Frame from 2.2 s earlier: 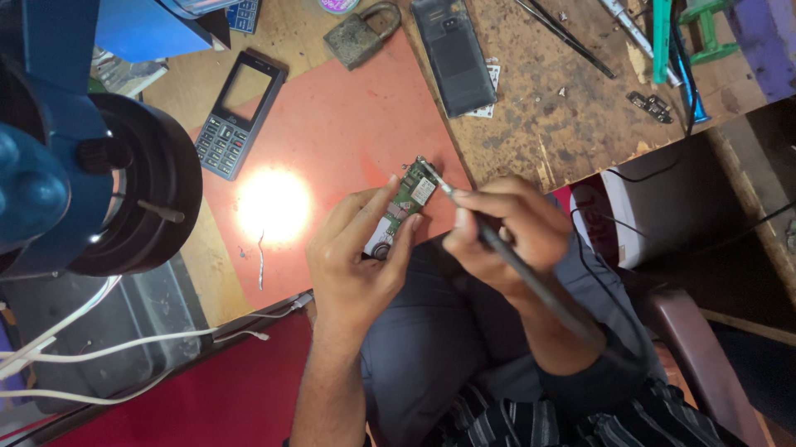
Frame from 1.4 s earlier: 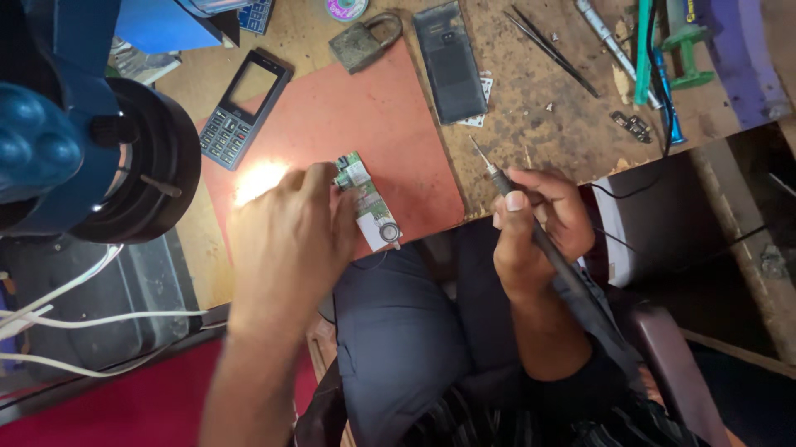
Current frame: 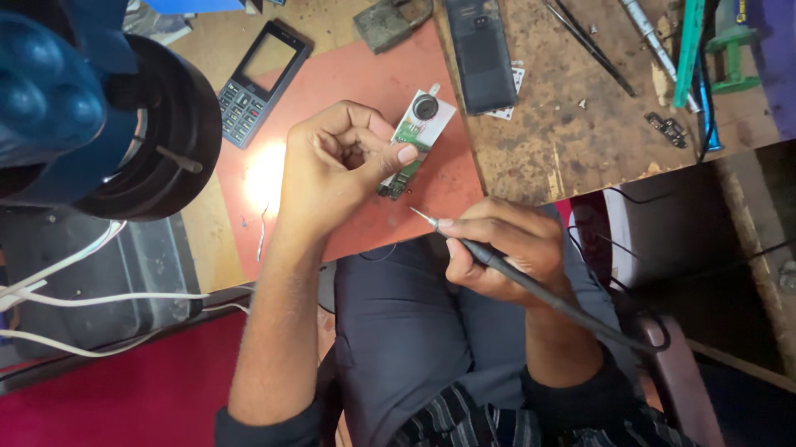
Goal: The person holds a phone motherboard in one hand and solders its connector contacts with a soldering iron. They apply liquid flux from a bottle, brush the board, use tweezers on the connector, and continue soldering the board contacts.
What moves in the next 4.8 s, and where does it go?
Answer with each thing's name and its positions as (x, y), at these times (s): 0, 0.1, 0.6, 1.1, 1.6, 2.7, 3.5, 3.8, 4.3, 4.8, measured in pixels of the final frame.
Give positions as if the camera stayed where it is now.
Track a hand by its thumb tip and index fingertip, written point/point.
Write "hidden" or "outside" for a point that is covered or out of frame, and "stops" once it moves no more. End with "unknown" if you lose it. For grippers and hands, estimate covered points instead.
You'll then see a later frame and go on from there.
right hand: (452, 235)/(450, 222) (450, 235)/(445, 219) (444, 232)/(439, 214) (447, 229)/(440, 213) (444, 229)/(438, 213) (438, 230)/(434, 217) stops

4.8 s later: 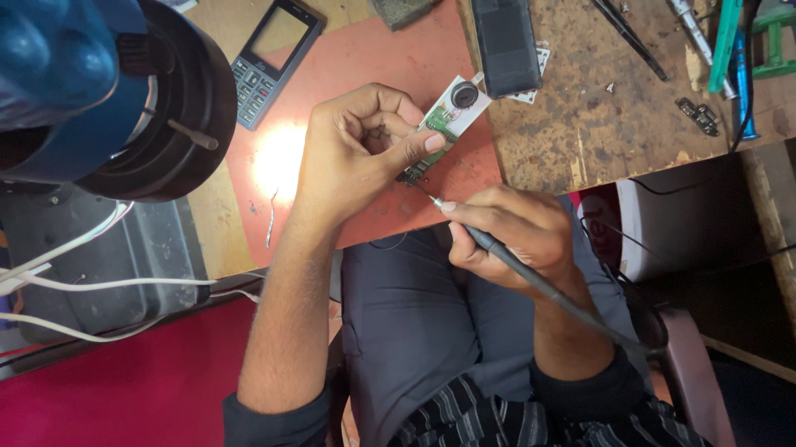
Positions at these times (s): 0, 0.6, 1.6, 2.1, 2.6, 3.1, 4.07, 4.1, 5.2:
green phone motherboard: (443, 130) (442, 130) (442, 130) (442, 130) (443, 131) (443, 132) (442, 130) (442, 130) (417, 100)
soldering iron: (515, 262) (514, 264) (513, 262) (513, 261) (514, 260) (513, 262) (514, 261) (514, 261) (573, 243)
left hand: (437, 138)/(418, 123) (435, 138)/(418, 123) (434, 138)/(418, 123) (437, 138)/(420, 123) (438, 138)/(421, 123) (437, 139)/(420, 123) (437, 137)/(420, 122) (437, 137)/(420, 122) (409, 122)/(386, 83)
right hand: (456, 222)/(452, 205) (457, 219)/(452, 205) (454, 220)/(452, 204) (457, 217)/(452, 202) (457, 217)/(455, 203) (457, 218)/(455, 204) (455, 218)/(454, 205) (456, 219)/(453, 205) (525, 193)/(530, 178)

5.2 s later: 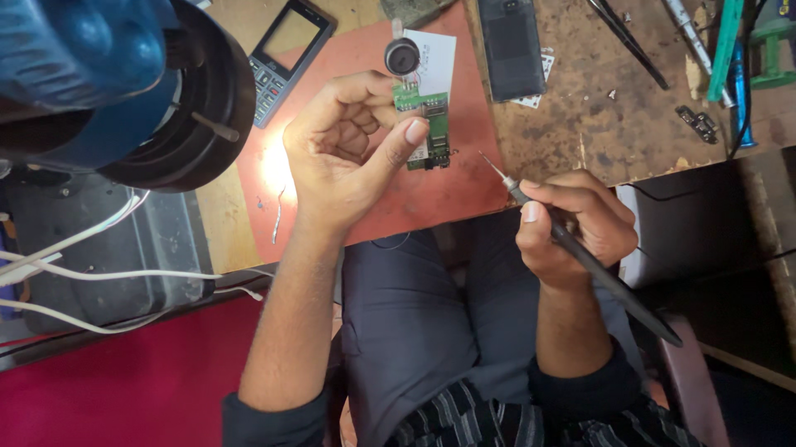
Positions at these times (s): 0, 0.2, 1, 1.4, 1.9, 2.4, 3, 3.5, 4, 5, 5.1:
green phone motherboard: (424, 104) (428, 105) (432, 120) (427, 133) (447, 143) stops
soldering iron: (575, 247) (576, 249) (575, 250) (574, 252) (518, 265) (512, 265) (509, 267) stops
left hand: (416, 125)/(394, 88) (418, 129)/(396, 92) (433, 133)/(425, 70) (420, 120)/(408, 62) (446, 140)/(450, 102) (452, 141)/(453, 108) stops
right hand: (528, 197)/(533, 183) (530, 197)/(533, 182) (531, 199)/(535, 184) (524, 199)/(528, 184) (465, 229)/(462, 213) (455, 228)/(455, 212) (454, 224)/(452, 211) (456, 224)/(454, 211) (454, 226)/(451, 213) stops

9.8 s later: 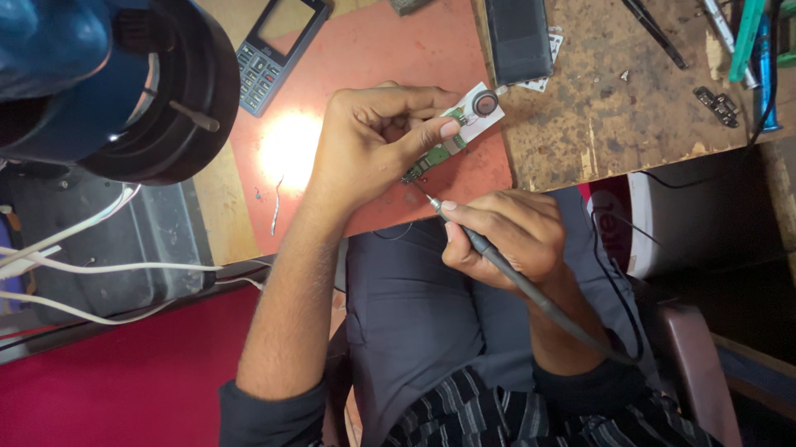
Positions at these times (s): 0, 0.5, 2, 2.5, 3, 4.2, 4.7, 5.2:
green phone motherboard: (453, 134) (451, 134) (421, 170) (425, 172) (426, 176) (431, 177) stops
white bottle with red nozzle cap: hidden hidden outside outside hidden (594, 145) outside outside
left hand: (454, 128)/(454, 100) (453, 128)/(455, 98) (399, 194)/(384, 149) (425, 189)/(418, 154) (431, 197)/(425, 167) (438, 197)/(440, 164) (441, 197)/(455, 152) (432, 197)/(457, 149)

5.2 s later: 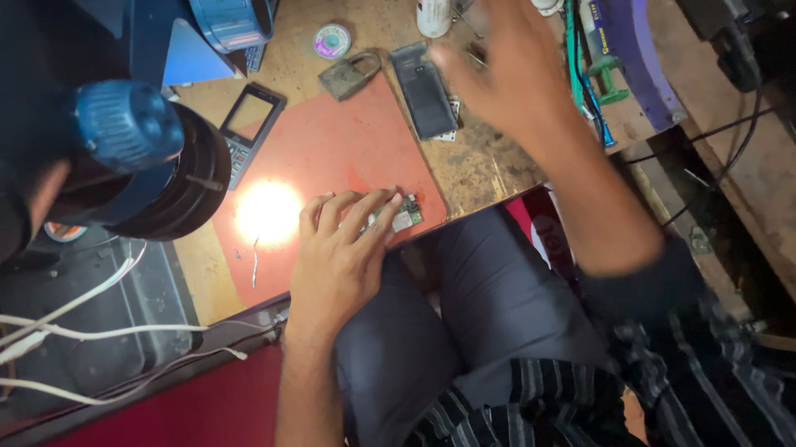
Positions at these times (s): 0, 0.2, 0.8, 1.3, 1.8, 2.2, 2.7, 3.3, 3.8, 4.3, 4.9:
green toothbrush: (573, 56) (573, 56) (502, 154) (453, 220) (427, 223) (425, 226) (421, 221) (422, 219) (421, 221) (438, 239) (429, 230)
left hand: (385, 235)/(397, 193) (385, 237)/(397, 198) (390, 234)/(394, 202) (388, 234)/(400, 206) stops
right hand: (438, 56)/outside (672, 54)/(675, 28) (616, 33)/(622, 27) (497, 265)/(476, 218) (460, 275)/(436, 224) (460, 283)/(435, 232) (461, 285)/(433, 227) (463, 288)/(439, 231) (459, 279)/(428, 217) (468, 293)/(439, 232) (457, 282)/(430, 219)

